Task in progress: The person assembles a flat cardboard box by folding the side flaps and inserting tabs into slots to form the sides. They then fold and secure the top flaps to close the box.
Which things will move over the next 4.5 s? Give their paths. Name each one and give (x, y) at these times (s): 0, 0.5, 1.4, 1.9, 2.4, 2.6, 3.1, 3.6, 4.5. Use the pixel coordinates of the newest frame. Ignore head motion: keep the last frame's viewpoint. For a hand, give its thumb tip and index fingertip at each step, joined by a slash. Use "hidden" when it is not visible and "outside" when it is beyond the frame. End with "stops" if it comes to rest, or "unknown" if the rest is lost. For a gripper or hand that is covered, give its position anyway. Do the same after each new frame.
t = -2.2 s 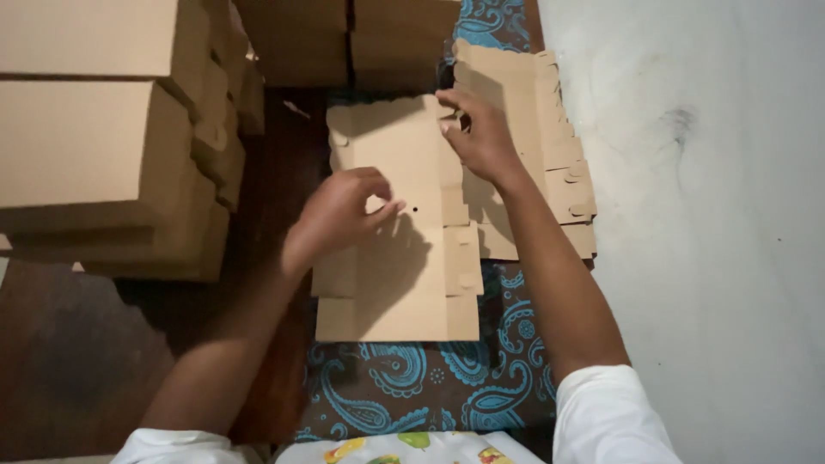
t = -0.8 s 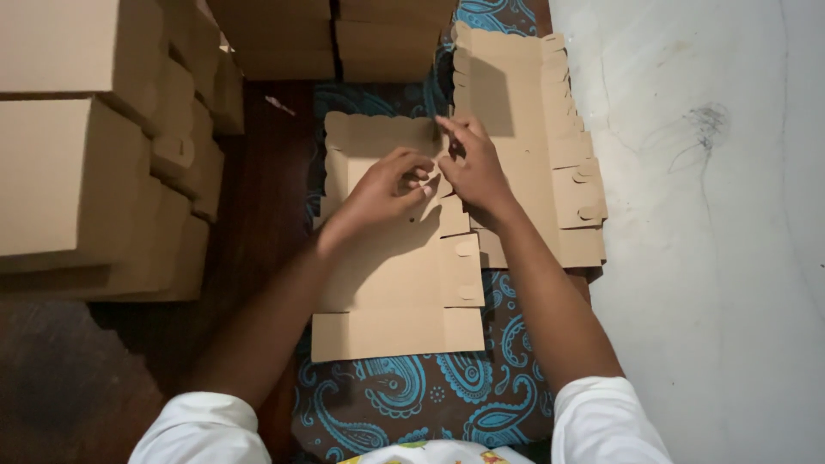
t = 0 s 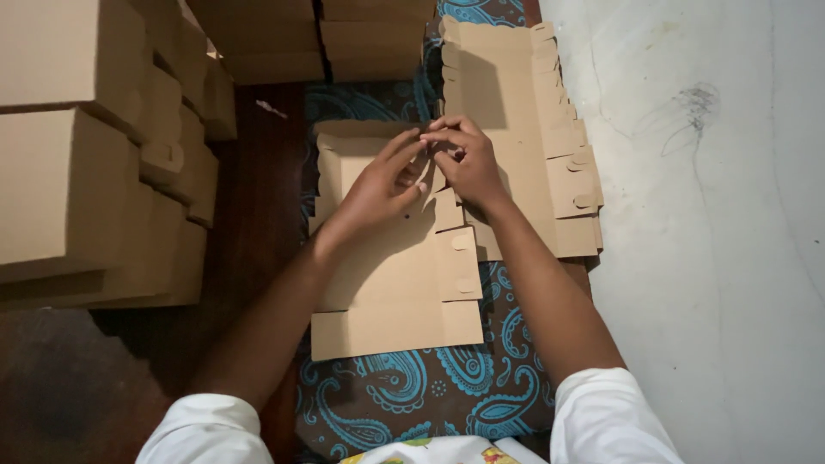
left hand: (423, 187)/(425, 142) (427, 190)/(433, 148) (426, 189)/(424, 152) (427, 190)/(426, 152) (429, 197)/(432, 151) (428, 197)/(428, 151) (426, 194)/(431, 176) (326, 144)/(302, 120) (321, 120)/(320, 111)
right hand: (440, 156)/(420, 137) (442, 152)/(423, 135) (446, 142)/(435, 132) (436, 141)/(439, 129) (438, 136)/(439, 129) (437, 139)/(437, 127) (425, 143)/(430, 137) (433, 145)/(436, 141) (356, 209)/(344, 177)

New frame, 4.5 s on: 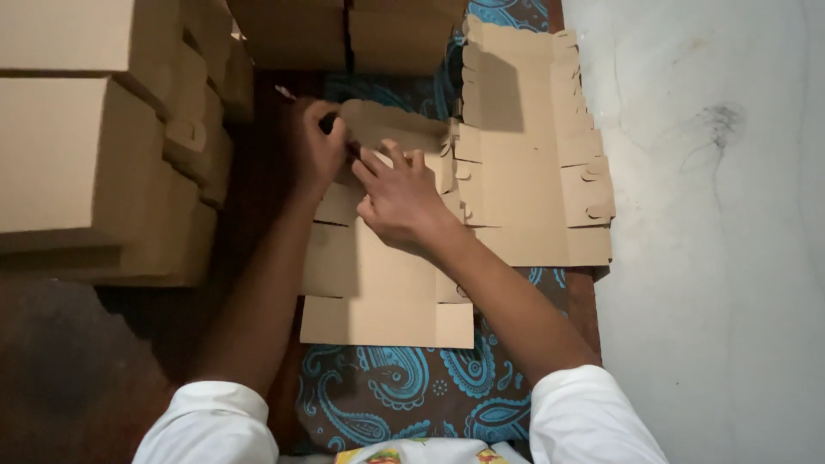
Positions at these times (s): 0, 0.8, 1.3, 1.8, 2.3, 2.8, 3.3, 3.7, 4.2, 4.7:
left hand: (337, 111)/(337, 103) (357, 137)/(361, 109) (359, 124)/(363, 105) (361, 127)/(369, 105) (356, 130)/(365, 112) (358, 132)/(365, 113) (363, 137)/(367, 117) (347, 133)/(367, 122) (343, 135)/(340, 114) (352, 122)/(343, 108)
right hand: (369, 203)/(358, 171) (367, 201)/(372, 185) (366, 202)/(373, 188) (366, 201)/(372, 186) (367, 203)/(371, 185) (365, 203)/(371, 186) (368, 199)/(365, 178) (368, 183)/(361, 145) (368, 182)/(364, 134) (370, 184)/(358, 142)

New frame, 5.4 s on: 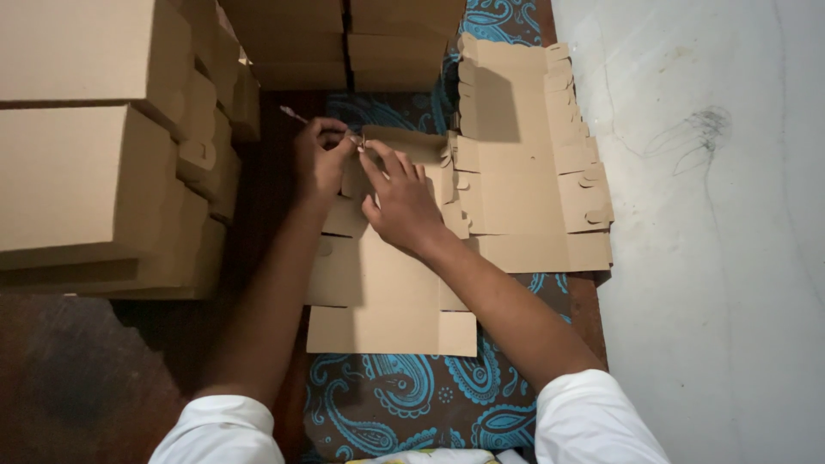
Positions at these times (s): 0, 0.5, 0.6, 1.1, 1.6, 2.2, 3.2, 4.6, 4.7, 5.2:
left hand: (352, 133)/(345, 122) (354, 133)/(348, 123) (352, 134)/(346, 125) (354, 132)/(348, 124) (354, 133)/(348, 123) (356, 134)/(353, 126) (363, 141)/(357, 128) (427, 294)/(440, 258) (441, 315)/(436, 267) (432, 282)/(431, 235)
right hand: (374, 199)/(362, 156) (371, 200)/(360, 156) (370, 199)/(357, 155) (375, 201)/(356, 153) (373, 201)/(356, 154) (374, 198)/(360, 155) (366, 179)/(370, 136) (461, 214)/(461, 186) (455, 209)/(451, 192) (448, 249)/(457, 246)

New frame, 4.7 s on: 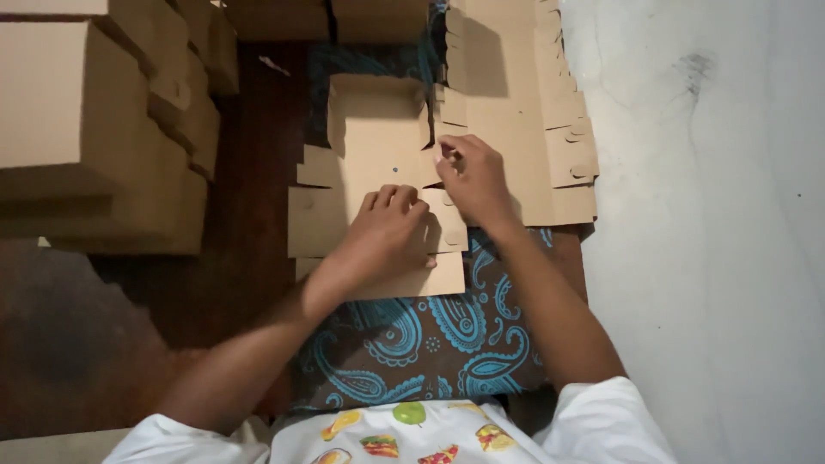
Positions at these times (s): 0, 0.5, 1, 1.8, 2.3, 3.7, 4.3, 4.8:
left hand: (428, 265)/(423, 217) (418, 231)/(417, 182) (418, 236)/(434, 197) (420, 234)/(434, 203) (425, 235)/(432, 200) (431, 233)/(437, 207) (431, 233)/(438, 206) (432, 234)/(433, 220)
right hand: (441, 160)/(437, 142) (435, 199)/(443, 195) (472, 193)/(474, 183) (455, 204)/(459, 179) (438, 190)/(448, 169) (444, 193)/(450, 176) (437, 193)/(444, 181) (426, 195)/(438, 189)

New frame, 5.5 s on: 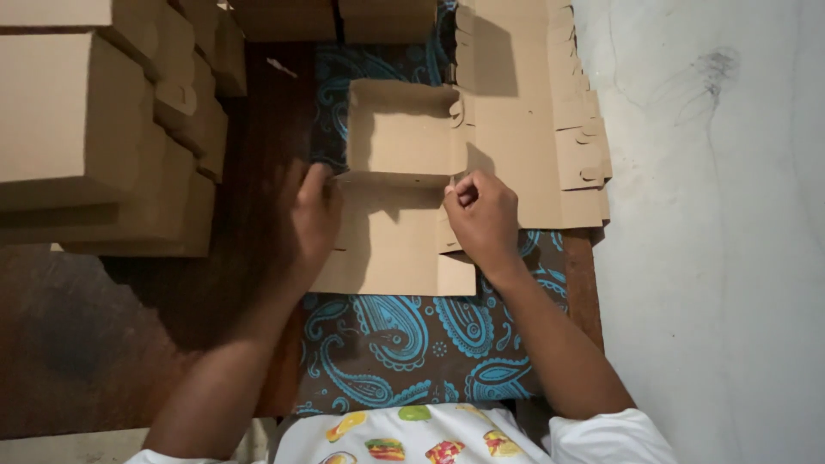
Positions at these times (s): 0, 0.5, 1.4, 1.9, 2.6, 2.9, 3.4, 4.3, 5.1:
left hand: (332, 182)/(327, 167) (340, 178)/(338, 172) (319, 183)/(311, 173) (324, 180)/(317, 154) (341, 181)/(329, 165) (330, 180)/(330, 167) (333, 183)/(326, 174) (339, 181)/(327, 166) (338, 184)/(325, 167)
right hand: (454, 191)/(460, 195) (369, 260)/(367, 230) (360, 244)/(350, 187) (359, 245)/(344, 189) (351, 250)/(346, 188) (353, 248)/(346, 193) (354, 249)/(345, 192) (355, 247)/(341, 193) (363, 247)/(346, 199)

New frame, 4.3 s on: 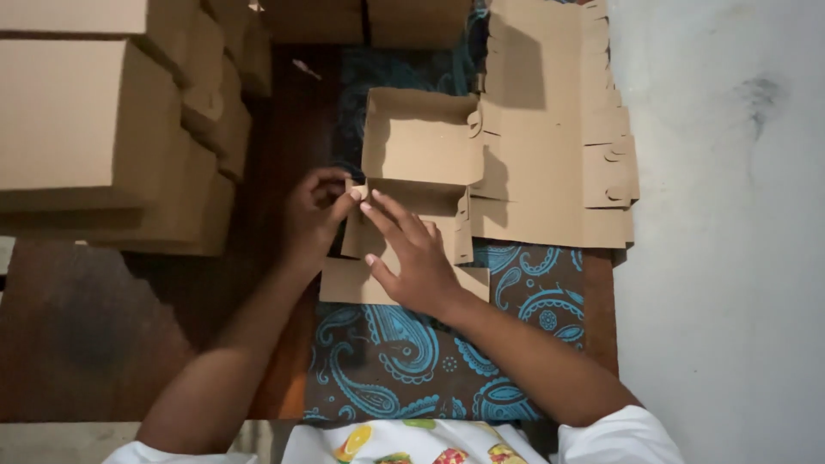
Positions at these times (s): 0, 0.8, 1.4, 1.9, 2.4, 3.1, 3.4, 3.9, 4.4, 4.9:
left hand: (360, 190)/(348, 174) (359, 193)/(347, 175) (361, 194)/(349, 176) (364, 195)/(348, 176) (361, 192)/(362, 178) (367, 195)/(360, 197) (370, 197)/(361, 198) (368, 203)/(365, 204) (495, 292)/(475, 285) (475, 262)/(468, 277)
right hand: (372, 258)/(362, 204) (380, 258)/(366, 210) (374, 261)/(364, 211) (373, 262)/(363, 217) (387, 245)/(391, 206) (373, 252)/(375, 197) (372, 254)/(368, 212) (397, 255)/(380, 230) (477, 238)/(476, 215) (479, 241)/(480, 211)

